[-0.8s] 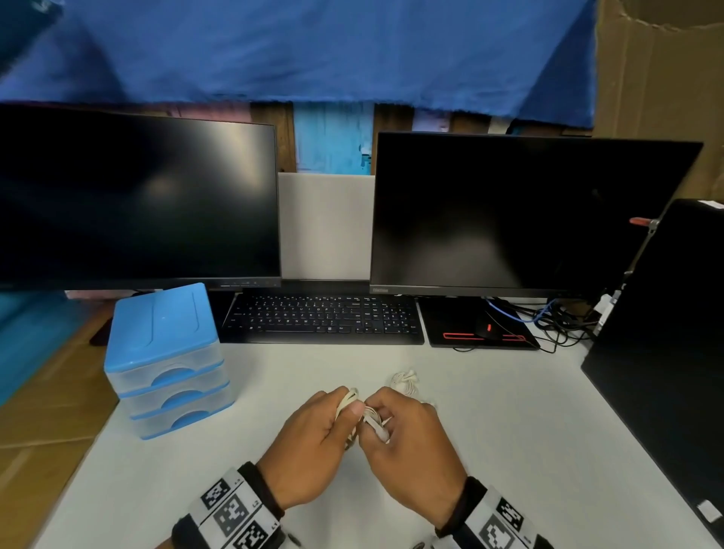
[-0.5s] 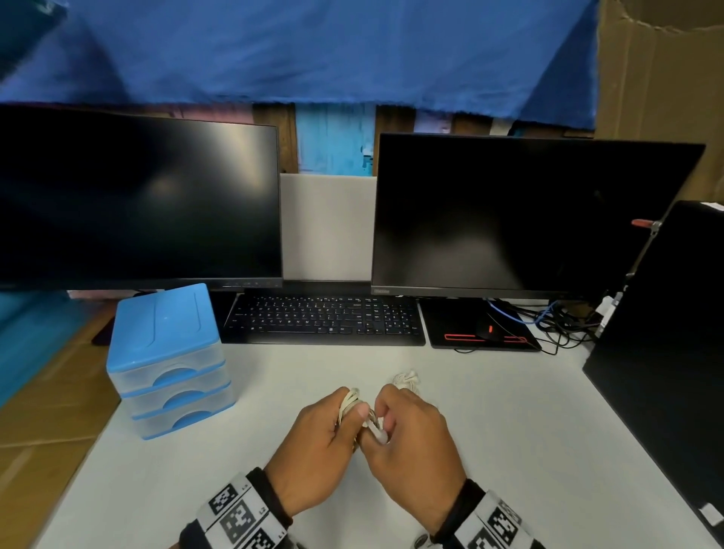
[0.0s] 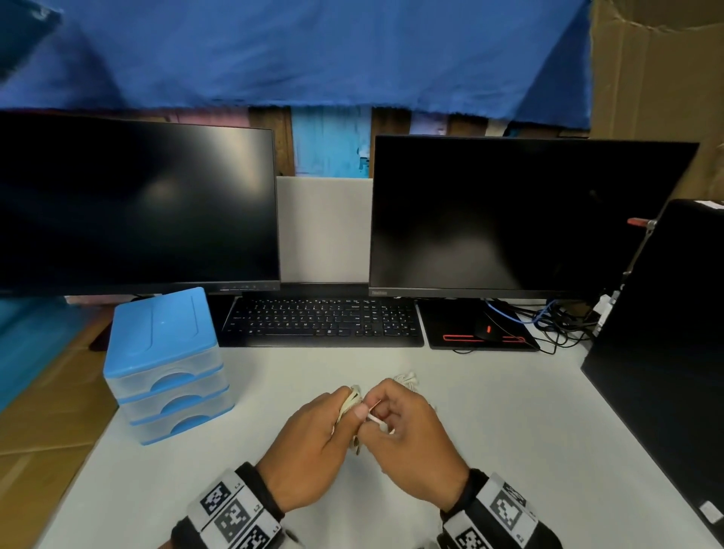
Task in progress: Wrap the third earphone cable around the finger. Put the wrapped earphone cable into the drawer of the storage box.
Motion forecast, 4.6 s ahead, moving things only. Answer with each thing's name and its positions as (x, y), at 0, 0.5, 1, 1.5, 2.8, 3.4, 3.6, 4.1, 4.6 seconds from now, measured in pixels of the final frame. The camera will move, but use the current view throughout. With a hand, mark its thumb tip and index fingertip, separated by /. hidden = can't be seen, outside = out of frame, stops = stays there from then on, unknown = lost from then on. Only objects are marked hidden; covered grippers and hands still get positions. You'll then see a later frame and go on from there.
cream coiled earphone cable: (355, 410) (360, 409) (345, 406) (334, 403) (356, 392) (352, 380) (310, 376) (211, 378) (176, 348)
clear drawer with blue handle: (169, 377) (169, 377) (169, 377) (169, 377) (169, 377) (169, 377) (169, 377) (157, 378) (162, 417)
left hand: (364, 408)/(353, 433) (357, 411)/(349, 426) (359, 406)/(354, 422) (348, 389)/(345, 408) (348, 390)/(336, 376) (285, 367)/(287, 371) (219, 375)/(226, 382) (158, 354)/(180, 371) (189, 412)/(199, 418)
right hand: (362, 424)/(362, 415) (376, 411)/(370, 403) (338, 440)/(348, 402) (377, 409)/(352, 387) (369, 395)/(373, 379) (358, 375)/(367, 368) (319, 370)/(325, 362) (223, 375)/(232, 366) (189, 346)/(197, 337)

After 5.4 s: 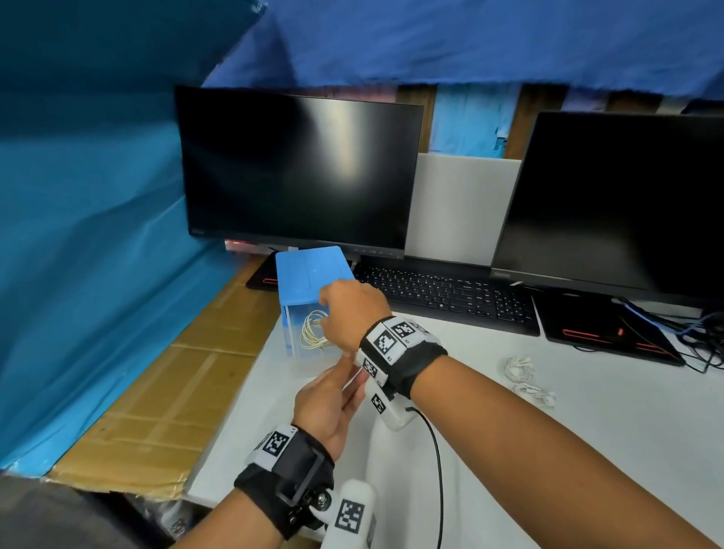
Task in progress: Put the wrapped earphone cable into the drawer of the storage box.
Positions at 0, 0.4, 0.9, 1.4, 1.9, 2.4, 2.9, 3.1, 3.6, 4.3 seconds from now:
white bundled earphone cable: (534, 394) (534, 394) (534, 394) (525, 396) (411, 334) (325, 348) hidden hidden hidden hidden
white bundled earphone cable: (518, 368) (518, 368) (518, 368) (518, 368) (518, 368) (518, 368) (518, 368) (516, 368) (441, 360) (335, 368)
clear drawer with blue handle: (320, 349) (320, 345) (320, 309) stops
clear drawer with blue handle: (330, 330) (330, 330) (330, 330) (325, 345) (329, 357) (323, 361) (324, 333) stops
clear drawer with blue handle: (307, 353) (307, 353) (307, 353) (307, 353) (307, 353) (307, 353) (307, 353) (321, 358) (328, 373) (321, 379)
left hand: (352, 354)/(359, 358) (345, 355)/(351, 354) (326, 307)/(337, 325) (332, 331)/(340, 347) (339, 360)/(350, 363) (339, 368)/(349, 369) (327, 326)/(340, 343) (329, 347)/(340, 358) (338, 383)/(346, 388) (345, 397)/(356, 394)
right hand: (330, 315)/(327, 308) (328, 325)/(334, 342) (492, 311)/(487, 317) (532, 410)/(545, 417) (408, 347)/(419, 356) (340, 337)/(339, 338) (507, 340)/(506, 345) (517, 371)/(521, 365) (445, 368)/(451, 377) (331, 359)/(333, 368)

